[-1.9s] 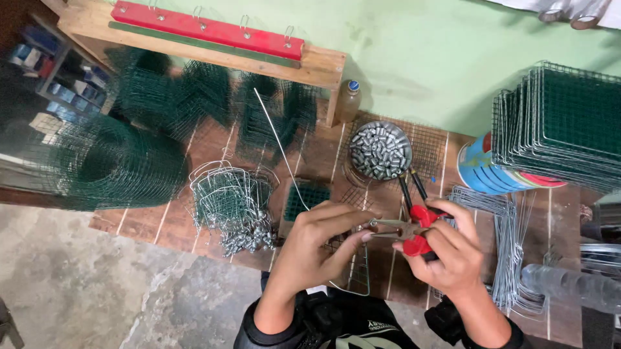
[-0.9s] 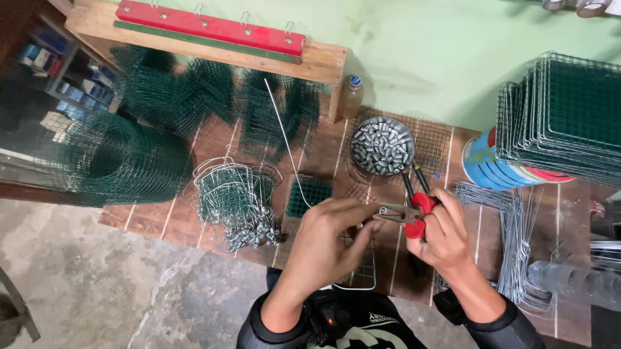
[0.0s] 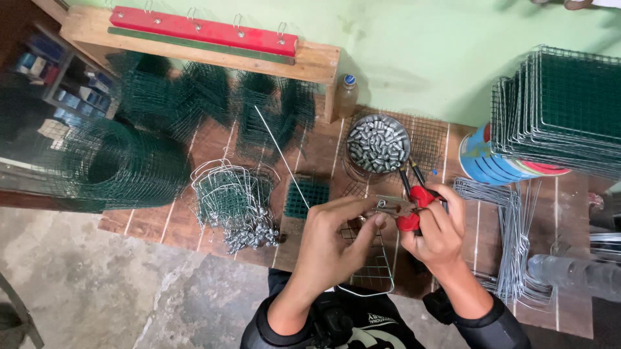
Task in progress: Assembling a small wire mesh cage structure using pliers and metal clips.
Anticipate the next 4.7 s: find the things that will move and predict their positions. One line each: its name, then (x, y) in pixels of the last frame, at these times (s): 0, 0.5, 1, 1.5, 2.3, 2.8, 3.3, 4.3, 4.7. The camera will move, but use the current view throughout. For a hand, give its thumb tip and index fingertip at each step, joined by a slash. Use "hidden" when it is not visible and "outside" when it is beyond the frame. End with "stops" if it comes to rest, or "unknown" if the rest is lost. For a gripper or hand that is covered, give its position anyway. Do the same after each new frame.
red-handled pliers: (410, 207) (412, 207) (411, 202) (415, 207) (405, 220) (406, 223) (404, 224) (409, 232) (410, 228)
wire-framed mesh panel with long wire tail: (365, 252) (371, 256) (372, 249) (366, 221) (361, 227) (354, 234) (359, 236) (359, 249) (369, 249)
left hand: (379, 219)/(377, 201) (385, 221)/(386, 200) (386, 218)/(380, 192) (374, 208)/(377, 187) (368, 206)/(373, 201) (372, 212)/(371, 208) (373, 209)/(373, 205) (374, 225)/(373, 228) (378, 220)/(378, 215)
right hand: (409, 209)/(414, 204) (410, 207)/(418, 206) (405, 206)/(413, 206) (410, 231)/(409, 224) (400, 237)/(413, 236) (402, 242)/(411, 237) (399, 241)/(410, 238) (402, 251)/(416, 241) (408, 248)/(411, 240)

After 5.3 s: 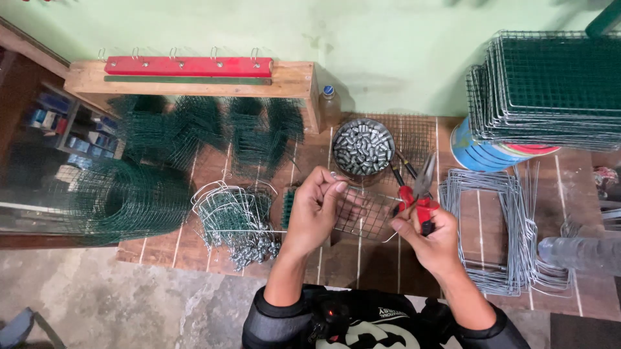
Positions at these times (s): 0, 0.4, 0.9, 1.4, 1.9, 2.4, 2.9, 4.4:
red-handled pliers: (417, 196) (437, 187) (469, 174) (416, 185) (473, 174) (476, 173) (448, 170) (377, 176)
wire-framed mesh panel with long wire tail: (363, 212) (373, 211) (393, 201) (378, 140) (392, 178) (382, 159) (363, 163) (345, 207)
left hand: (343, 183)/(343, 185) (352, 195)/(356, 189) (368, 231)/(376, 183) (379, 180)/(316, 131) (363, 163)/(344, 148) (360, 159)/(379, 166) (339, 165)/(367, 150) (361, 209)/(365, 195)
right hand: (396, 223)/(422, 235) (414, 208)/(435, 224) (438, 192)/(458, 208) (392, 214)/(408, 221) (437, 194)/(460, 207) (442, 192)/(458, 204) (422, 187)/(440, 202) (379, 201)/(399, 197)

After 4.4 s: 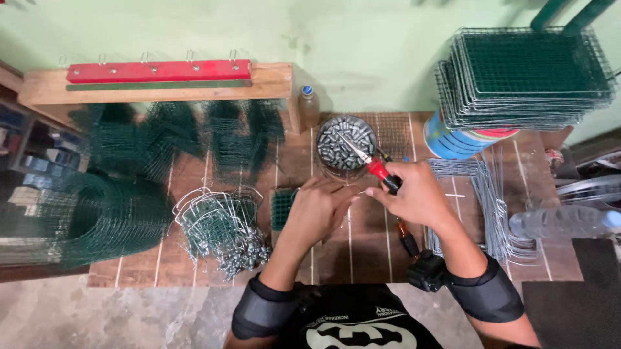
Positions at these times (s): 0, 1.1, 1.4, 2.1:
red-handled pliers: (375, 166) (367, 222) stops
wire-framed mesh panel with long wire tail: (340, 202) (326, 187) (324, 186) (311, 189)
orange-handled screwdriver: (404, 232) (404, 232) (398, 219) (374, 194)
left hand: (355, 202)/(358, 188) (310, 153)/(308, 140) (314, 155)/(312, 140) (306, 160)/(299, 142)
right hand: (371, 192)/(389, 187) (367, 238)/(374, 232) (396, 228)/(408, 218) (377, 208)/(377, 185)

